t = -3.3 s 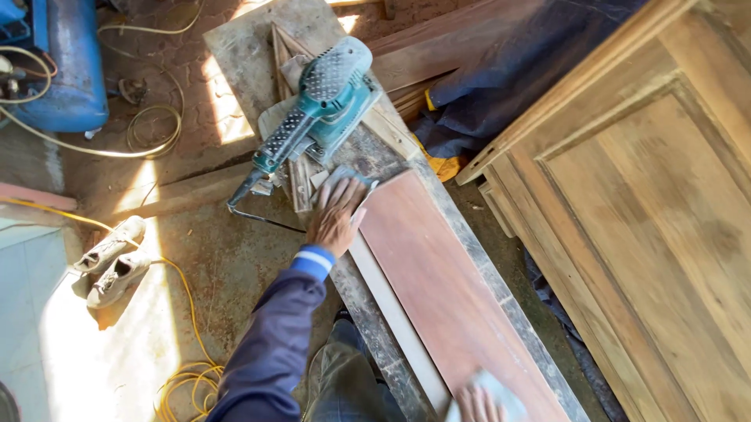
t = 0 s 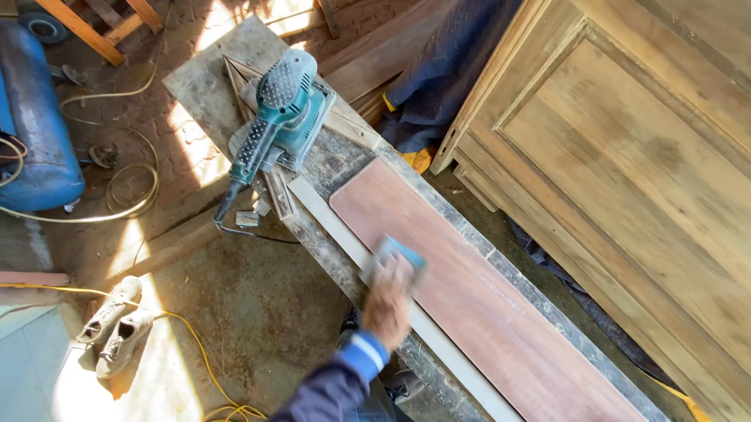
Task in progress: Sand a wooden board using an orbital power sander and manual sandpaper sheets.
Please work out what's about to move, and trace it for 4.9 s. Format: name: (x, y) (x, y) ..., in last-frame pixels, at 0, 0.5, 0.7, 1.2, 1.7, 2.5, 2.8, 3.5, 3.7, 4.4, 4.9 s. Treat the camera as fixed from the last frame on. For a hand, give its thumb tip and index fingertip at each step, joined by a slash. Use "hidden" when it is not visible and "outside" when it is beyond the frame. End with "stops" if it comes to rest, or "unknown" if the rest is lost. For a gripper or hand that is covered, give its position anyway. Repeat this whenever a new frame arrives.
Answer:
folded gray sandpaper with blue edge: (397, 261) (369, 246) (370, 240) (507, 345) (519, 345) (443, 243) (526, 305) (587, 367) (546, 378) (547, 400) outside
pale gray sandpaper sheet: hidden hidden hidden outside outside outside (631, 420) outside outside outside outside
left hand: (405, 283)/(390, 254) (386, 262)/(375, 236) (359, 263)/(373, 237) (496, 352)/(507, 331) (525, 373)/(535, 347) (452, 263)/(452, 244) (528, 326)/(536, 302) (566, 378)/(596, 371) (520, 379)/(559, 390) (525, 412)/(560, 420) outside

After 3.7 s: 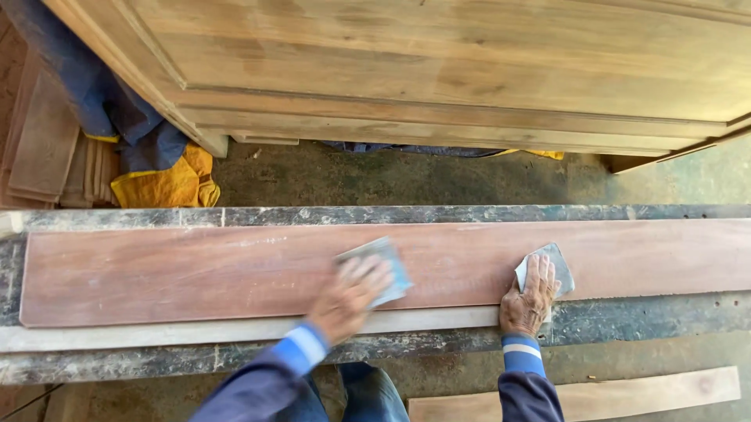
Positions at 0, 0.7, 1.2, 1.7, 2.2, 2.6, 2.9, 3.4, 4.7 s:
folded gray sandpaper with blue edge: (374, 272) (386, 288) (447, 291) (485, 301) (499, 300) (360, 316) (487, 299) (477, 268) (106, 246)
pale gray sandpaper sheet: (546, 271) (585, 282) (587, 283) (591, 283) (591, 283) (586, 282) (568, 274) (564, 275) (446, 287)
left hand: (358, 292)/(387, 273) (377, 313)/(405, 294) (434, 305)/(463, 294) (474, 317)/(502, 305) (481, 321)/(511, 304) (355, 334)/(384, 317) (474, 319)/(496, 299) (473, 288)/(491, 269) (141, 248)/(123, 229)
right hand: (517, 277)/(532, 256) (556, 287)/(570, 267) (557, 288)/(575, 267) (560, 289)/(576, 267) (558, 289)/(575, 267) (555, 289)/(572, 266) (539, 276)/(558, 254) (534, 279)/(551, 258) (426, 295)/(431, 276)

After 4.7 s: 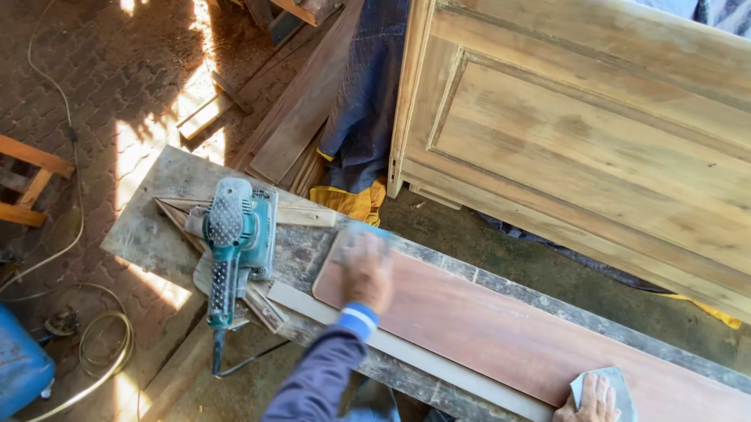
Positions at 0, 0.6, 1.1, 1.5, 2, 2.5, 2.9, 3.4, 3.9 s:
folded gray sandpaper with blue edge: (363, 245) (397, 264) (332, 262) (333, 225) (321, 253) (465, 291) (340, 284) (330, 275) (429, 321)
pale gray sandpaper sheet: (602, 393) (575, 392) (570, 394) (566, 388) (564, 388) (558, 375) (562, 376) (550, 368) (610, 414)
left hand: (388, 257)/(377, 236) (409, 298)/(405, 263) (345, 280)/(353, 260) (348, 239)/(342, 216) (338, 270)/(327, 245) (458, 314)/(470, 289) (339, 308)/(347, 280) (345, 302)/(349, 276) (406, 339)/(439, 327)
right hand: (574, 390)/(589, 376) (547, 386)/(562, 372) (546, 389)/(560, 376) (545, 381)/(555, 371) (543, 383)/(553, 373) (531, 375)/(545, 357) (532, 377)/(547, 359) (521, 375)/(533, 351) (582, 413)/(599, 393)

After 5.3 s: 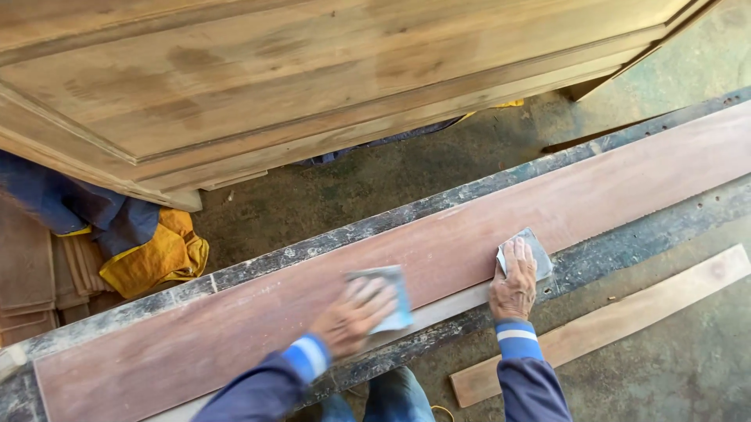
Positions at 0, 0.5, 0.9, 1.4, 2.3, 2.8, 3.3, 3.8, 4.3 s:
folded gray sandpaper with blue edge: (379, 299) (373, 298) (394, 279) (211, 316) (202, 324) (280, 309) outside outside outside
pale gray sandpaper sheet: (524, 256) (518, 255) (497, 253) (349, 283) (523, 244) (335, 287) outside outside outside
left hand: (373, 315)/(392, 298) (364, 322)/(387, 297) (373, 304)/(407, 279) (235, 344)/(228, 315) (230, 349)/(220, 320) (288, 323)/(307, 334) outside outside outside
right hand: (500, 262)/(507, 243) (493, 266)/(503, 242) (473, 268)/(479, 244) (352, 315)/(327, 280) (493, 253)/(497, 229) (341, 315)/(333, 291) outside outside outside/(201, 408)

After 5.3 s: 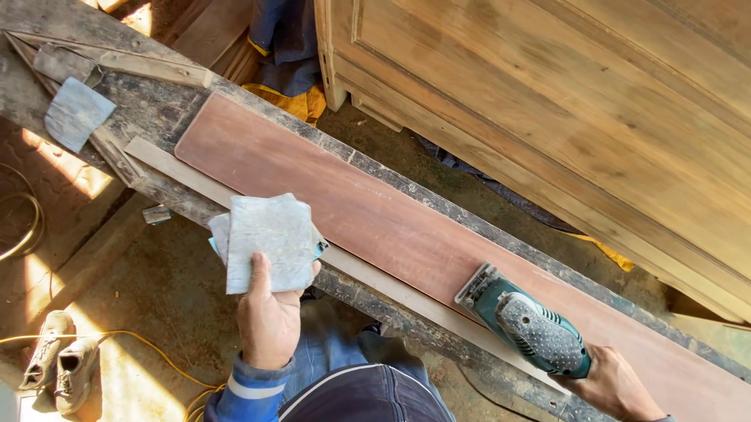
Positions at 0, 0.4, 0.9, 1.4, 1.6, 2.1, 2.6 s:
teal orbital power sander: (526, 326) (490, 305) (400, 263) (304, 219) (261, 187) (186, 136) (244, 171)
folded gray sandpaper with blue edge: (256, 240) (226, 220) (208, 145) (350, 154) (295, 119) (202, 60) (276, 107)
pale gray sandpaper sheet: (271, 243) (239, 224) (227, 148) (347, 153) (291, 121) (199, 63) (271, 110)
left hand: (254, 255)/(263, 231) (219, 234)/(232, 215) (212, 169)/(242, 155) (330, 192)/(324, 139) (283, 156)/(270, 105) (199, 91)/(183, 45) (264, 134)/(259, 89)
right hand: (551, 374)/(561, 361) (518, 351)/(531, 341) (431, 311)/(445, 296) (351, 267)/(365, 254) (308, 236)/(322, 224) (238, 184)/(256, 176) (294, 224)/(318, 215)

